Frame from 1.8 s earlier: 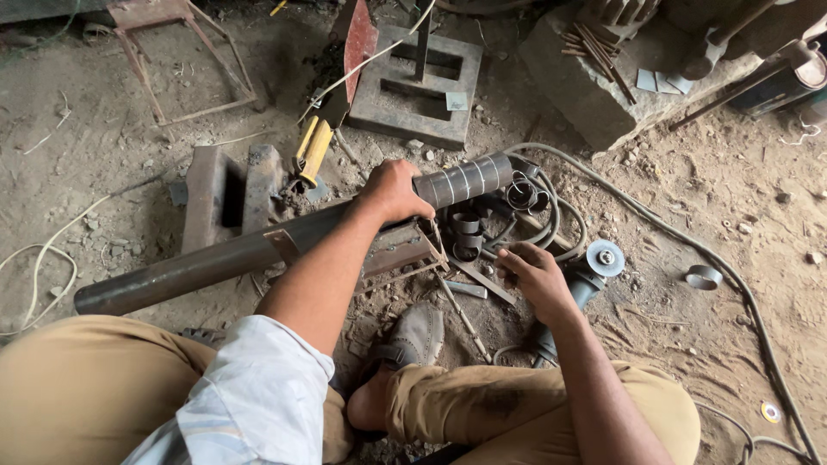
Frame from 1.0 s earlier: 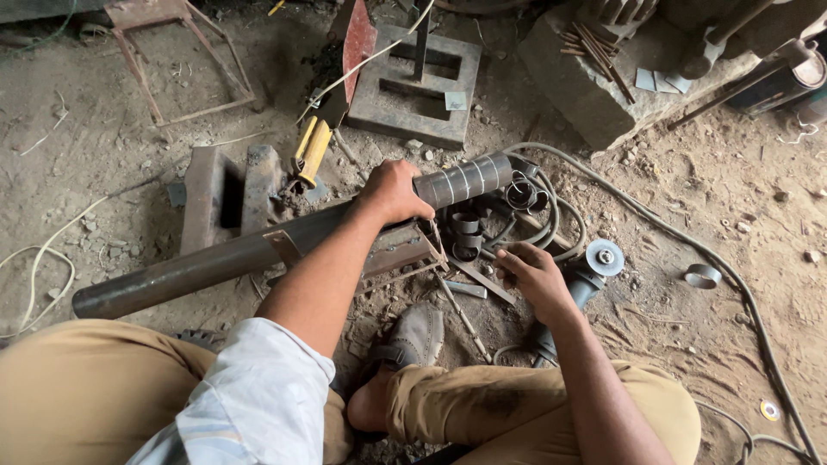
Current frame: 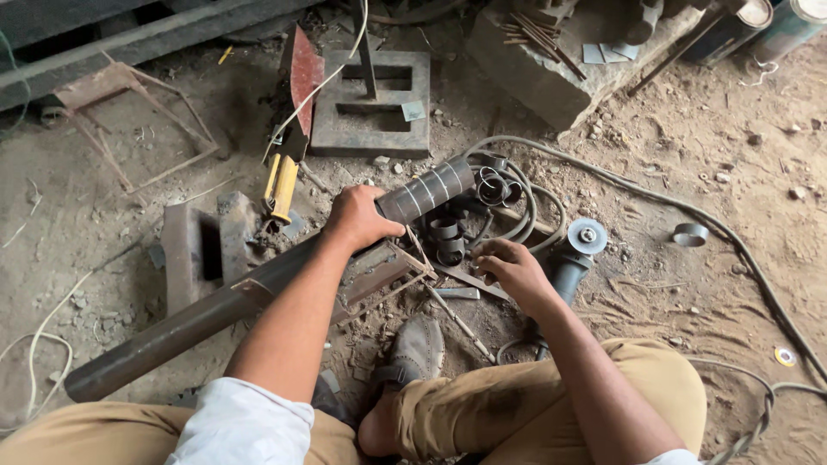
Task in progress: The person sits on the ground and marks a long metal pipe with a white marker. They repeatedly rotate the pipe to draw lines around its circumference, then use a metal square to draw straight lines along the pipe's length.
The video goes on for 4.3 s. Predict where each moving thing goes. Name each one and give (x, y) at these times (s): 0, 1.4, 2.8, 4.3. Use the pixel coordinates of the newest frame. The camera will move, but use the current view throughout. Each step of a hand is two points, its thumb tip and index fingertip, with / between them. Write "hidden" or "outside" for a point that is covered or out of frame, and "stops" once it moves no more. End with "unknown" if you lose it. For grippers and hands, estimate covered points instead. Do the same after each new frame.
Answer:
left hand: (400, 231)/(386, 201) (397, 234)/(384, 212) (243, 305)/(246, 269) (237, 317)/(242, 285)
right hand: (479, 259)/(474, 256) (479, 256)/(479, 251) (453, 190)/(450, 183) (387, 190)/(393, 189)

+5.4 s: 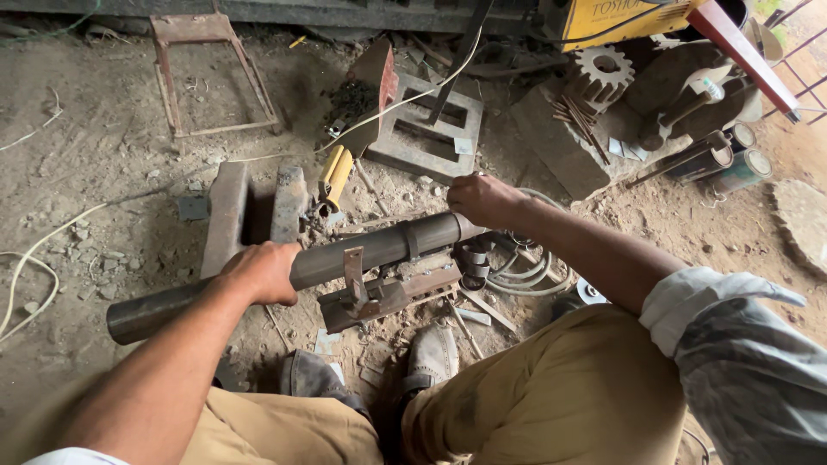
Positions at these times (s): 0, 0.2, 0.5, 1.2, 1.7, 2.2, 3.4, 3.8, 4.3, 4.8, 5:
long dark metal pipe: (317, 266) (317, 265) (317, 260) (341, 265) (331, 268) (334, 266) (320, 263) (302, 271) stops
left hand: (289, 299)/(294, 265) (293, 294)/(299, 254) (292, 293)/(297, 251) (456, 244)/(440, 192) (460, 246)/(441, 212) (460, 243)/(445, 217) (289, 231)/(303, 187) (270, 301)/(276, 252) (277, 300)/(282, 260) (268, 288)/(286, 251) (276, 289)/(284, 260)
right hand: (454, 208)/(455, 207) (454, 207)/(455, 206) (451, 198)/(452, 195) (489, 167)/(493, 161) (500, 170)/(502, 166) (501, 172)/(502, 169) (461, 203)/(460, 197) (443, 207)/(443, 205) (443, 209)/(441, 204) stops

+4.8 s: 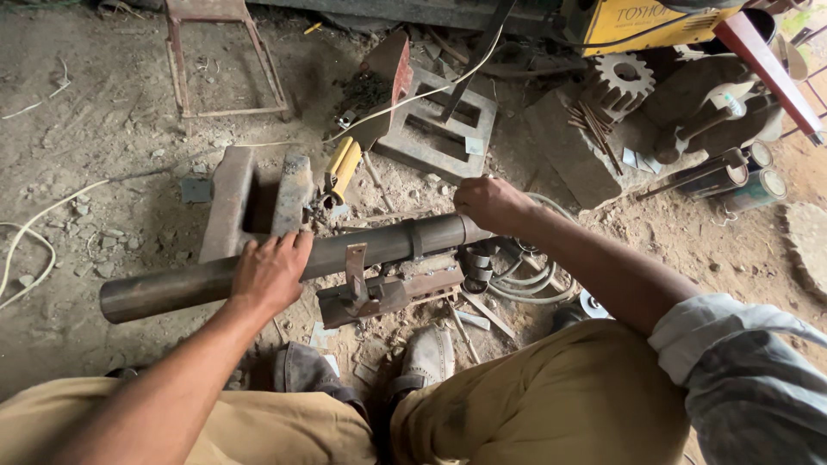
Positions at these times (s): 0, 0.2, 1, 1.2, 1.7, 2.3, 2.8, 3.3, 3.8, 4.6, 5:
left hand: (281, 275)/(300, 240) (289, 276)/(299, 248) (297, 290)/(300, 252) (301, 281)/(314, 235) (298, 280)/(304, 260) (293, 271)/(304, 256) (306, 278)/(320, 233) (310, 287)/(312, 252) (302, 271)/(314, 253) (305, 283)/(312, 258) (301, 262)/(323, 231)

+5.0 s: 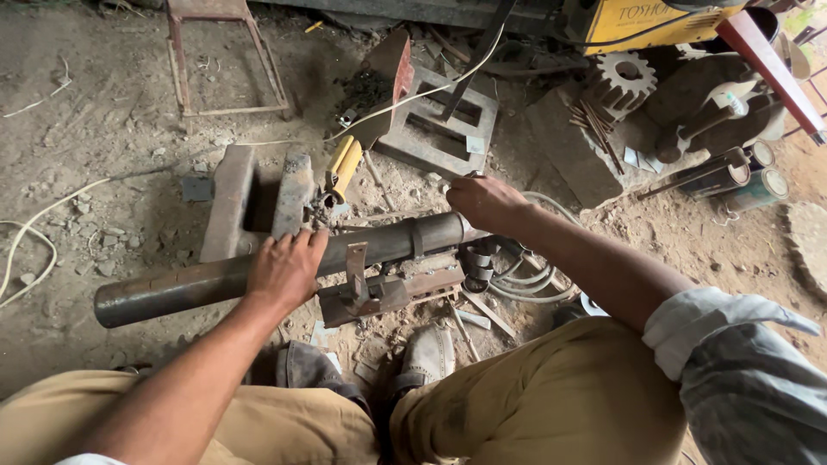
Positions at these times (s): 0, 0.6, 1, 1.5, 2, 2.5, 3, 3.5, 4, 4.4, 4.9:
long dark metal pipe: (311, 257) (308, 255) (307, 256) (309, 258) (302, 255) (301, 257) (323, 245) (381, 251) (358, 241) (355, 236) (366, 236)
left hand: (297, 257)/(319, 226) (306, 270)/(320, 223) (305, 276)/(312, 243) (304, 271)/(313, 240) (308, 283)/(313, 240) (305, 286)/(307, 252) (298, 268)/(318, 230) (386, 220)/(394, 181) (460, 231)/(451, 192) (456, 224)/(444, 196) (475, 220)/(469, 183)
right hand: (460, 204)/(459, 203) (460, 204)/(457, 203) (459, 206)/(455, 205) (460, 208)/(456, 207) (457, 206)/(454, 206) (463, 214)/(457, 212) (552, 188)/(551, 185) (491, 304)/(490, 296) (539, 267)/(535, 259) (553, 268)/(554, 257) (550, 270)/(550, 256)

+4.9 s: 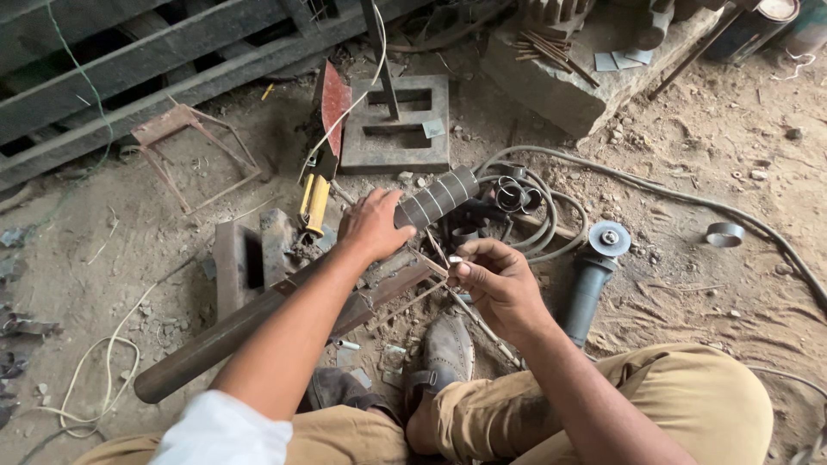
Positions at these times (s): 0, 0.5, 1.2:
small white chalk marker: (455, 260) (428, 277) (411, 302)
left hand: (414, 229)/(399, 195) (426, 283)/(423, 279) (404, 308)/(404, 296)
right hand: (468, 267)/(466, 251) (440, 282)/(439, 274) (420, 309)/(419, 301)

